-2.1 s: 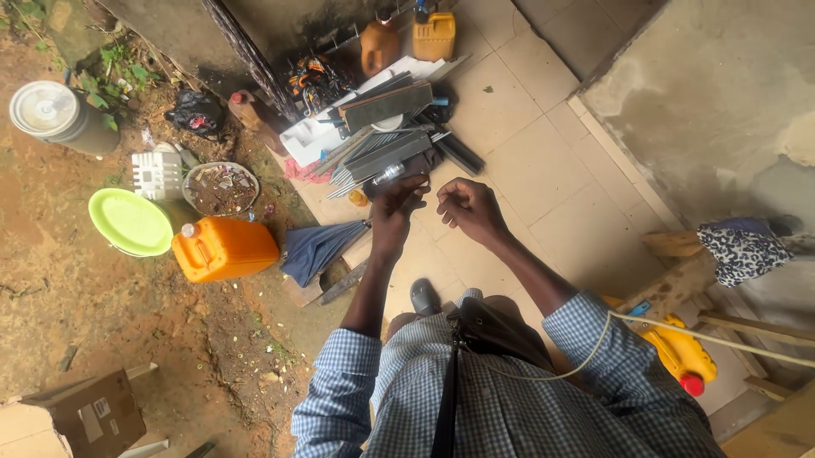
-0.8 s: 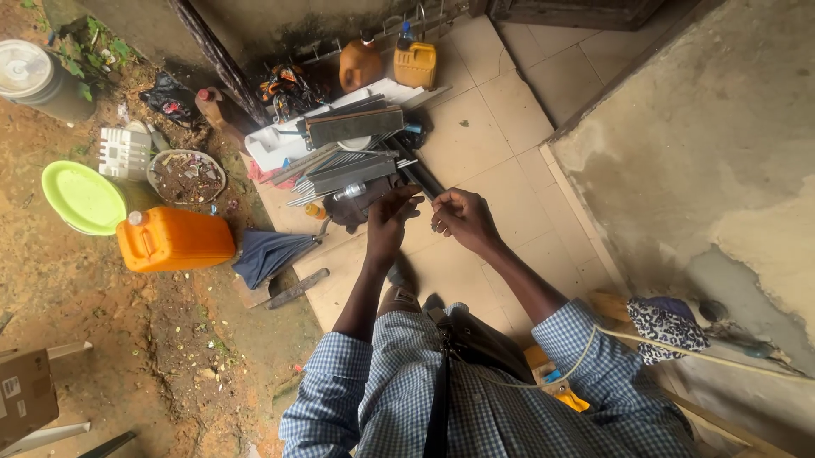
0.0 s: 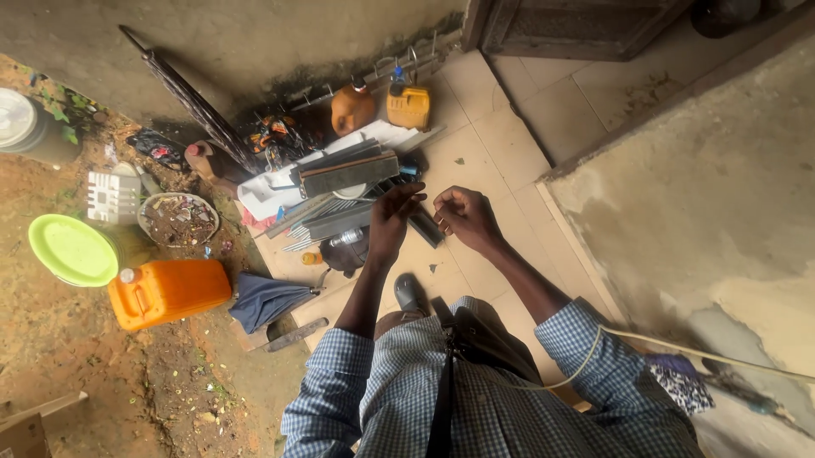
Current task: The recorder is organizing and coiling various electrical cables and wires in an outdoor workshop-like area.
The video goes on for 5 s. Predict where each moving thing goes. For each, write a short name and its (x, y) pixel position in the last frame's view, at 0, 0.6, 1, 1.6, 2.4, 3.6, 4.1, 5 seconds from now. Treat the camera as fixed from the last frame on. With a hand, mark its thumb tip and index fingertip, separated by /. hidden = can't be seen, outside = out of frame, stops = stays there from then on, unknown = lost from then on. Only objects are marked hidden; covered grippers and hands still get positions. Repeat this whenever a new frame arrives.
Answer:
left hand: (414, 198)/(421, 186) (470, 80)/(470, 74) (485, 49)/(483, 42) (422, 46)/(419, 38) outside (467, 41)/(457, 36) (484, 26)/(472, 25) (462, 65)/(451, 65)
right hand: (437, 206)/(438, 210) (493, 86)/(494, 92) (509, 46)/(506, 50) (449, 42)/(450, 49) outside/(447, 0) outside/(491, 1) outside (463, 57)/(466, 58)

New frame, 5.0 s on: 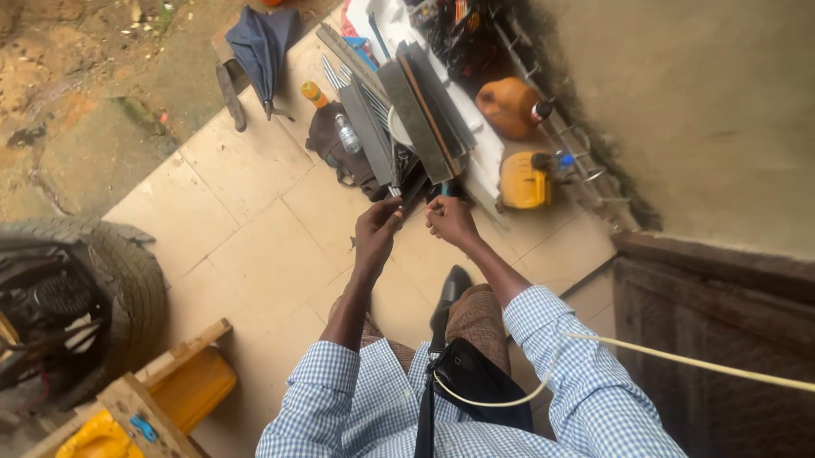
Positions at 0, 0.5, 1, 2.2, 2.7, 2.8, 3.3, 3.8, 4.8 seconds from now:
black power cable: hidden hidden hidden (430, 211) (411, 221) (413, 222) (417, 226) (412, 225) (418, 230)
tangled bundle of black and white cables: (448, 191) (448, 191) (448, 191) (418, 235) (413, 234) (414, 233) stops
left hand: (400, 213)/(401, 200) (380, 196)/(384, 190) (382, 193)/(385, 187) (398, 203)/(402, 198) (404, 222)/(407, 206) (406, 226)/(413, 207) (414, 230)/(419, 220) (411, 225)/(413, 208) (404, 235)/(405, 233)
right hand: (426, 211)/(428, 214) (396, 206)/(398, 207) (393, 207)/(396, 201) (403, 213)/(407, 214) (417, 226)/(418, 230) (417, 226)/(418, 229) (414, 227)/(416, 234) (408, 221)/(412, 229) (439, 227)/(428, 230)

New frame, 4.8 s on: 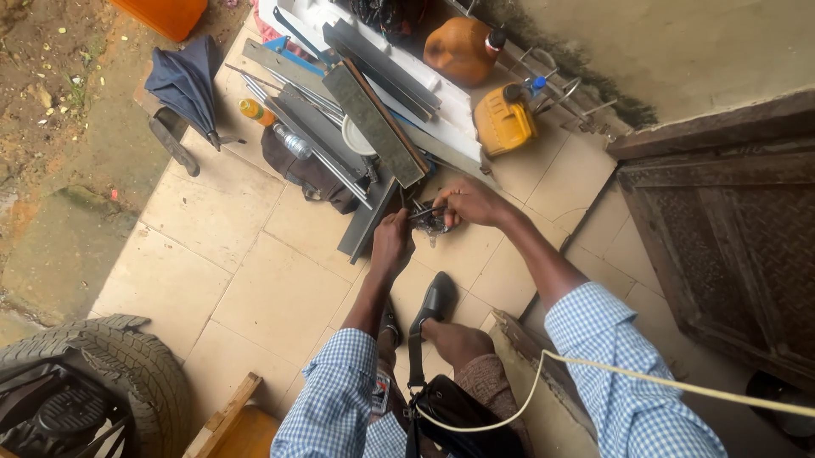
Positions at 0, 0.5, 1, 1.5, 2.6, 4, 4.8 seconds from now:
black power cable: (424, 212) (460, 262) (532, 199) (537, 172) (387, 181) (405, 152) (383, 148)
tangled bundle of black and white cables: (430, 221) (443, 219) (455, 216) stops
left hand: (407, 224)/(407, 221) (440, 238)/(447, 227) (418, 222)/(420, 209) (461, 224)/(467, 209) (464, 189)/(462, 205) (448, 198)/(446, 202) (439, 155)/(444, 150)
right hand: (450, 200)/(437, 209) (429, 218)/(425, 223) (450, 191)/(447, 197) (475, 211)/(481, 216) (469, 155)/(446, 168) (448, 165)/(444, 166) (442, 191)/(439, 191)

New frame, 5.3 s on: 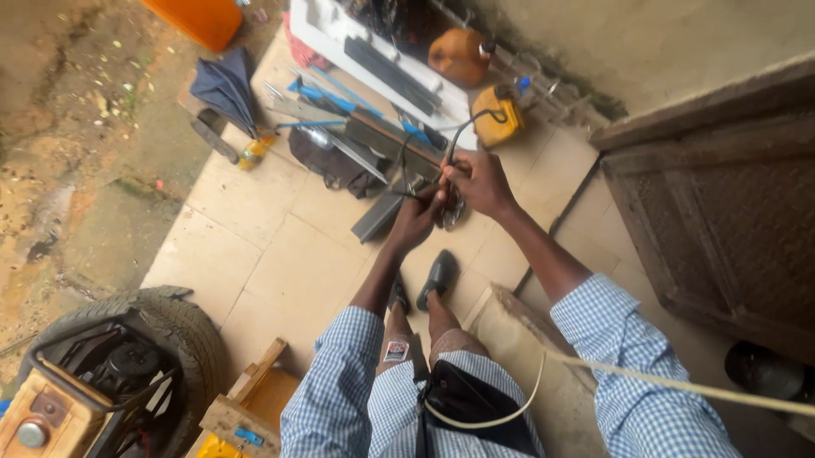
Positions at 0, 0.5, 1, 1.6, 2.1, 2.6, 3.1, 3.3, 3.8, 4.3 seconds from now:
black power cable: (439, 150) (402, 201) (321, 192) (137, 186) (137, 136) (210, 182) (211, 179) (226, 204) (241, 239) (220, 272)
left hand: (443, 192)/(451, 200) (418, 193)/(425, 197) (320, 192)/(328, 188) (148, 158)/(214, 163) (252, 177)/(256, 162) (223, 238)/(212, 233) (257, 238)/(224, 227) (280, 230)/(263, 212) (269, 248)/(272, 215) (222, 285)/(252, 245)
right hand: (447, 168)/(445, 170) (426, 213)/(416, 192) (398, 198)/(387, 168) (243, 208)/(245, 209) (213, 165)/(191, 164) (246, 152)/(233, 125) (259, 182)/(257, 189) (262, 205)/(241, 216) (287, 254)/(292, 243) (277, 287)/(284, 272)

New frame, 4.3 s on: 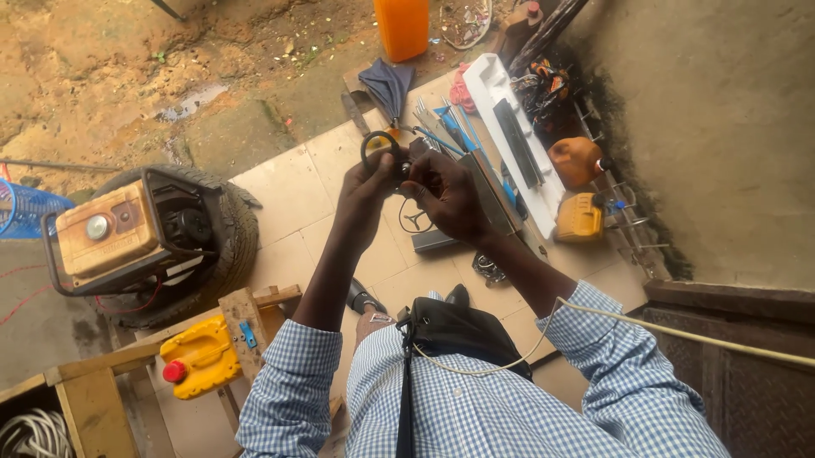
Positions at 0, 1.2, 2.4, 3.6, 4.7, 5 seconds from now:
black power cable: (385, 153) (404, 172) (342, 140) (410, 115) (359, 137) (368, 138)
left hand: (385, 158)/(408, 152) (398, 188)/(394, 166) (337, 136)/(353, 143) (330, 153)/(339, 170) (395, 160)/(408, 158) (399, 170)/(400, 166)
right hand: (405, 185)/(415, 179) (407, 157)/(412, 161) (384, 196)/(390, 206) (493, 94)/(481, 111) (401, 189)/(402, 198) (396, 188)/(394, 190)

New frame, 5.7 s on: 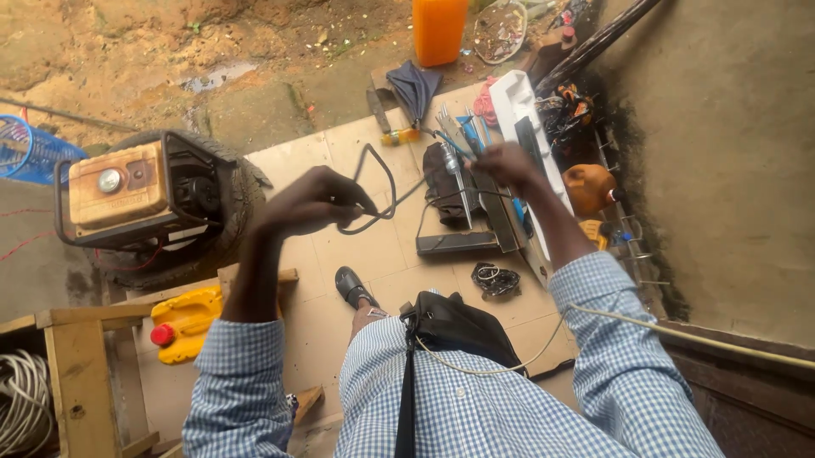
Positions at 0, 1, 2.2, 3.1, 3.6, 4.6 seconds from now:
black power cable: (385, 193) (397, 152) (403, 173) (407, 162) (377, 125) (405, 162)
left hand: (356, 215)/(371, 210) (397, 201)/(402, 197) (371, 139)/(364, 160) (383, 142)/(385, 168) (337, 99)/(347, 129) (394, 148)/(409, 174)
right hand: (464, 166)/(473, 171) (411, 172)/(411, 164) (415, 161)/(437, 129) (446, 141)/(449, 151) (402, 203)/(399, 216) (424, 144)/(412, 159)

